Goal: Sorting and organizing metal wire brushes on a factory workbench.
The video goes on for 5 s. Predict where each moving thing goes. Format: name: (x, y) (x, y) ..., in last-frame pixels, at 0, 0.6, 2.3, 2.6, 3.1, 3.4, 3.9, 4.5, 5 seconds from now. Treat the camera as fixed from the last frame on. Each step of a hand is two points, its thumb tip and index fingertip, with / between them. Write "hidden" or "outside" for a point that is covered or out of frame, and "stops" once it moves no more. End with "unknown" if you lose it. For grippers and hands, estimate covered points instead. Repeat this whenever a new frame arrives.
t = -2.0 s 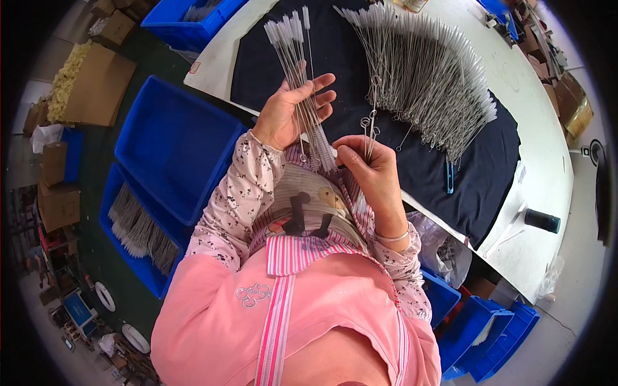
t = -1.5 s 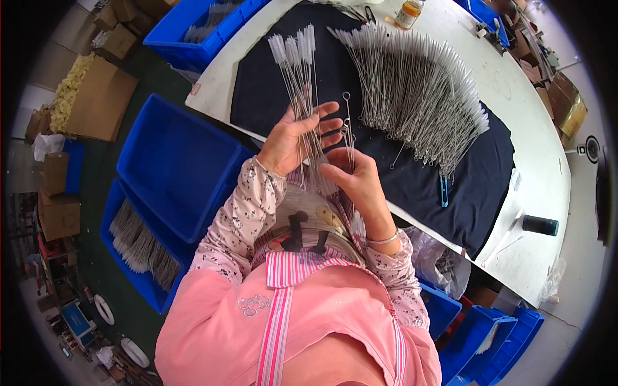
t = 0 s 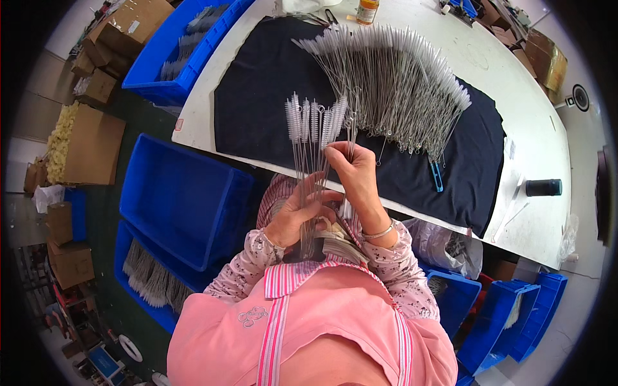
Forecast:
bundle of white-bristled wire brushes: (310, 169) (311, 175) (299, 176) (300, 177) (303, 175) (300, 170) (252, 135) (323, 164) (253, 111)
small bunch of wire brushes: (350, 166) (350, 175) (347, 173) (346, 168) (344, 168) (360, 163) (418, 163) hidden hidden
left hand: (320, 201)/(324, 173) (319, 202)/(322, 187) (316, 212)/(308, 201) (315, 209)/(307, 203) (320, 210)/(321, 198) (318, 207)/(318, 195) (288, 193)/(294, 192) (312, 163)/(335, 165) (255, 92)/(265, 89)
right hand: (328, 148)/(326, 149) (332, 151)/(334, 155) (322, 157)/(322, 163) (331, 153)/(329, 152) (328, 150)/(326, 161) (350, 136)/(346, 146) (464, 137)/(458, 141) (317, 218)/(323, 210) (325, 228)/(316, 191)

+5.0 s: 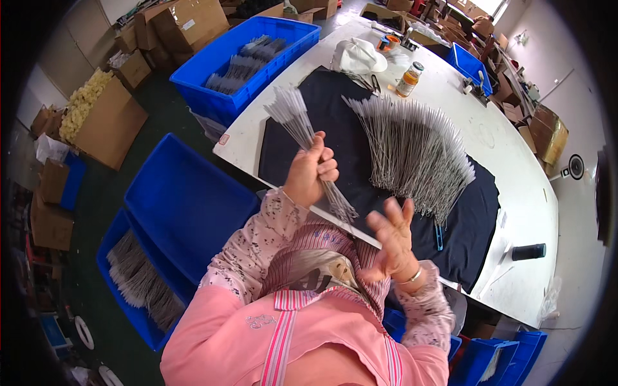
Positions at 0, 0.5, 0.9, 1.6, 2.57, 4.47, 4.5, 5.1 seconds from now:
bundle of white-bristled wire brushes: (311, 152) (335, 198) (341, 230) (339, 143) (352, 129) (330, 161) (332, 161) (359, 121)
left hand: (318, 136)/(325, 136) (337, 231)/(344, 234) (328, 269)/(338, 263) (350, 145)/(354, 149) (365, 140)/(363, 136) (338, 176)/(333, 165) (336, 175)/(329, 159) (372, 140)/(371, 123)
right hand: (367, 258)/(370, 228) (428, 201)/(414, 170) (385, 144)/(348, 148) (386, 159)/(391, 162) (387, 157)/(386, 151) (337, 211)/(333, 208) (340, 212)/(336, 208) (390, 61)/(369, 54)

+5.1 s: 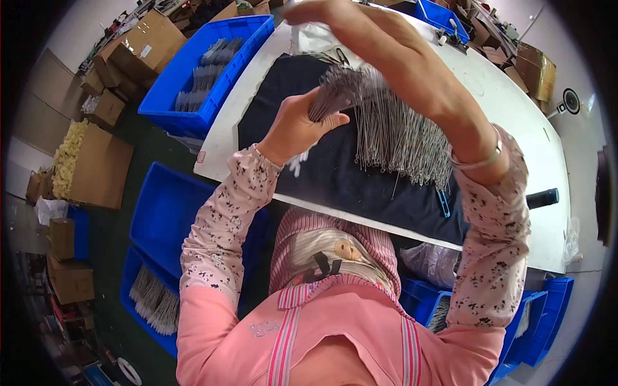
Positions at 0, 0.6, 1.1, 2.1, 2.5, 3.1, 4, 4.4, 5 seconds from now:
bundle of white-bristled wire brushes: (323, 106) (297, 114) (277, 141) (317, 205) (313, 209) (308, 213) stops
left hand: (343, 123)/(338, 104) (315, 78)/(312, 75) (311, 158)/(309, 145) (336, 248)/(336, 239) (331, 247)/(333, 230) (323, 243)/(329, 228) (319, 244)/(325, 228) (311, 244)/(323, 231) (307, 245)/(326, 235)
right hand: (314, 36)/(300, 34) (235, 56)/(259, 52) (333, 67)/(324, 90) (329, 210)/(320, 192) (339, 201)/(335, 198) (335, 203)/(332, 205) (330, 210)/(326, 214) (333, 211)/(330, 210) (345, 201)/(327, 210)

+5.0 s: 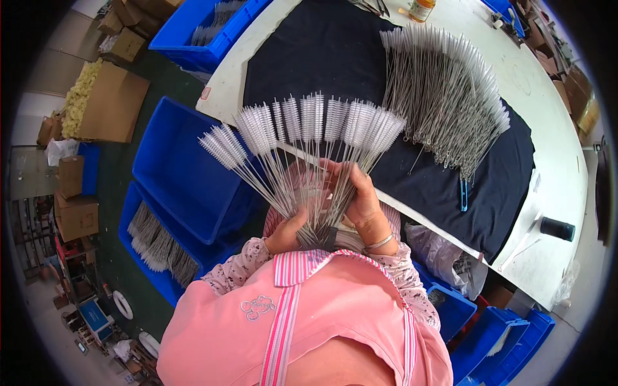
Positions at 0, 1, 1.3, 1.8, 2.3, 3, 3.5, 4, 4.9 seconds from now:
bundle of white-bristled wire brushes: (309, 166) (334, 138) (302, 31) (304, 50) (307, 55) stops
thick bundle of white-bristled wire brushes: hidden hidden hidden hidden (482, 131) (491, 139) (492, 136) (498, 141) (536, 152)
left hand: (303, 205)/(328, 196) (339, 193)/(339, 189) (303, 69)/(281, 56) (307, 77)/(277, 57) (461, 154)/(480, 126) (455, 135)/(467, 126) (475, 154)/(483, 149) (462, 152)/(479, 146) (455, 159)/(467, 144)
right hand: (356, 164)/(334, 168) (335, 170)/(331, 155) (473, 143)/(477, 142) (474, 130)/(471, 141) (467, 123)/(464, 122) (482, 137)/(480, 137) (484, 142)/(481, 139) (487, 145)/(484, 142) (531, 149)/(530, 151)

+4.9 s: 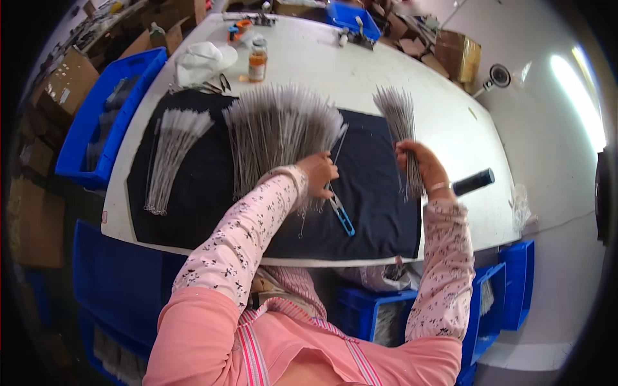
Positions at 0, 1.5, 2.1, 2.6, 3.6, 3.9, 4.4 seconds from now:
thick bundle of white-bristled wire brushes: (406, 143) (197, 160) (176, 187) (173, 184) (220, 219) (212, 251) (214, 255)
left hand: (329, 195)/(336, 175) (212, 159)/(194, 143) (196, 154)/(179, 128) (197, 149)/(186, 125) (240, 301)/(245, 295) (229, 280)/(212, 244) (221, 282)/(230, 263)
right hand: (399, 144)/(398, 146) (172, 134)/(195, 140) (124, 161)/(145, 150) (126, 154)/(150, 141) (208, 240)/(205, 223) (208, 268)/(205, 256) (236, 252)/(227, 250)

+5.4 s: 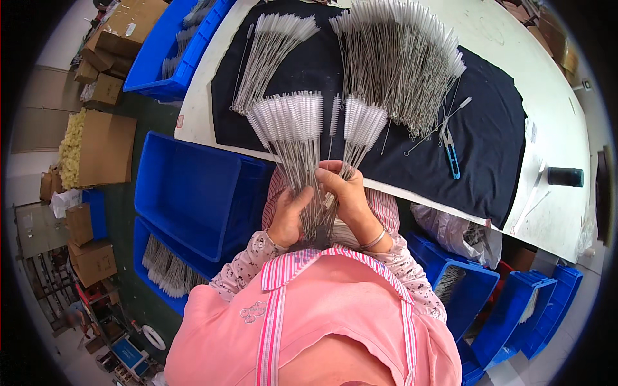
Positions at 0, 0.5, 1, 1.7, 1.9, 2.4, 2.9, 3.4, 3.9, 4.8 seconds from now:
thick bundle of white-bristled wire brushes: (314, 164) (317, 164) (316, 163) (319, 161) (316, 163) (313, 162) (311, 164) (304, 166) (308, 161) (340, 153)
left hand: (313, 189)/(317, 175) (307, 185)/(318, 176) (316, 191)/(317, 180) (309, 187)/(319, 183) (295, 185)/(319, 183) (304, 189)/(313, 186) (309, 196)/(300, 197) (317, 200)/(315, 179) (315, 200)/(320, 183) (280, 77)/(249, 64)
right hand: (319, 172)/(319, 165) (333, 165)/(325, 162) (337, 168)/(327, 159) (352, 161)/(336, 166) (357, 159)/(339, 167) (361, 150)/(324, 155) (367, 149)/(318, 154) (333, 153)/(310, 158) (327, 169)/(314, 161) (325, 157)/(329, 163)

